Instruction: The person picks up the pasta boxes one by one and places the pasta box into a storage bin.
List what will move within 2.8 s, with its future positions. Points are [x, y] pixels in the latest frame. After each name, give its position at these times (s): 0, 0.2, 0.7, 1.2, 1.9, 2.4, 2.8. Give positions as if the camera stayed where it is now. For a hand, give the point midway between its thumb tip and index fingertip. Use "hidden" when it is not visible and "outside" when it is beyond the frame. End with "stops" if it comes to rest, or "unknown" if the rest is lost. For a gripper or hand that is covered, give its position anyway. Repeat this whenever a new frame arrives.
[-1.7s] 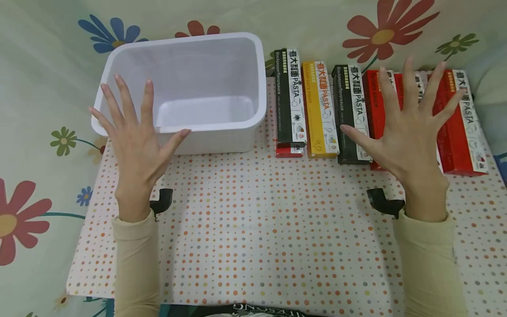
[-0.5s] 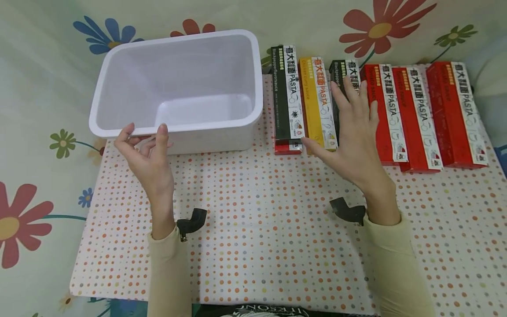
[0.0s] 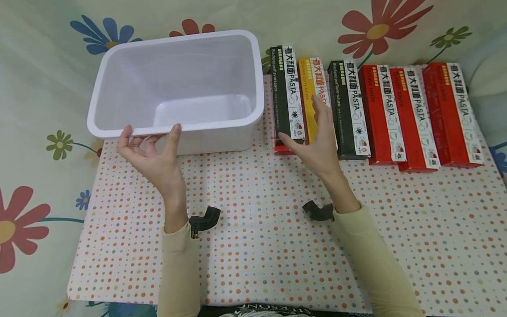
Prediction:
black pasta box: [288, 93] [288, 93] [286, 91] [285, 91] [296, 95] [320, 75] [292, 38]
right hand: [307, 115] [301, 122] [296, 122] [299, 123] [317, 122] [352, 117] [346, 66]

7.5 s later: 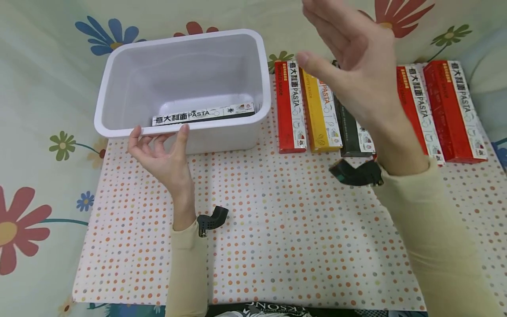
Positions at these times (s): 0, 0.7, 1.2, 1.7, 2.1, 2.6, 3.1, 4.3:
red pasta box: [290, 107] [290, 107] [290, 104] [289, 104] [290, 104] [287, 105] [289, 112] [303, 49]
right hand: [318, 27] [309, 124] [302, 132] [299, 131] [299, 131] [303, 132] [309, 136] [351, 72]

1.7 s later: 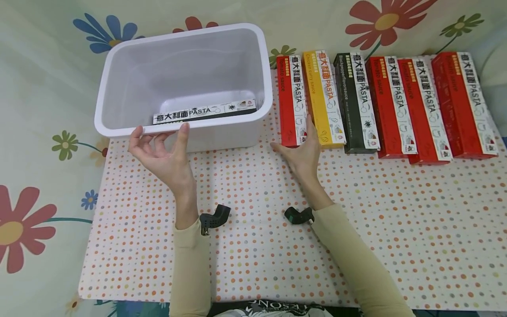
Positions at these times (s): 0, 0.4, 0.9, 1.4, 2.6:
red pasta box: [292, 100] [292, 101] [289, 102] [291, 109] [304, 45]
right hand: [302, 128] [302, 128] [305, 129] [312, 133] [356, 68]

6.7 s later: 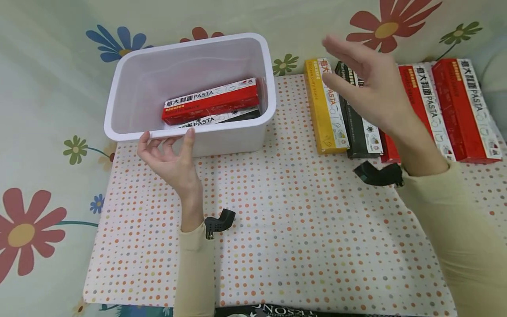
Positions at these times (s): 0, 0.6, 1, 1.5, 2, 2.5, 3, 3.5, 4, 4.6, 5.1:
yellow pasta box: [326, 107] [326, 107] [326, 107] [324, 102] [323, 103] [323, 103] [319, 105] [319, 107] [343, 99] [285, 51] [202, 72]
right hand: [335, 63] [349, 121] [347, 123] [338, 132] [337, 133] [335, 133] [339, 132] [341, 134] [371, 134] [332, 81] [251, 81]

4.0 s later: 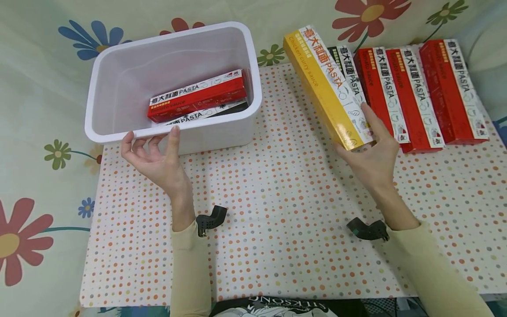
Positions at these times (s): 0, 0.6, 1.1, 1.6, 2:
yellow pasta box: [330, 88] [267, 40] [181, 66] [175, 101] hidden
right hand: [359, 122] [317, 70] [234, 74] [214, 94] unknown

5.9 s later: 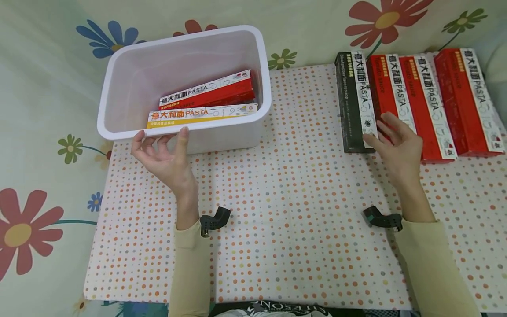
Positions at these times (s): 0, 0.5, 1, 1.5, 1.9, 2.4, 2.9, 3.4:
black pasta box: [357, 101] [357, 101] [355, 100] [356, 100] [355, 100] [349, 105] [346, 110] [329, 65]
right hand: [388, 124] [373, 132] [369, 131] [367, 129] [371, 128] [373, 133] [376, 138] [376, 100]

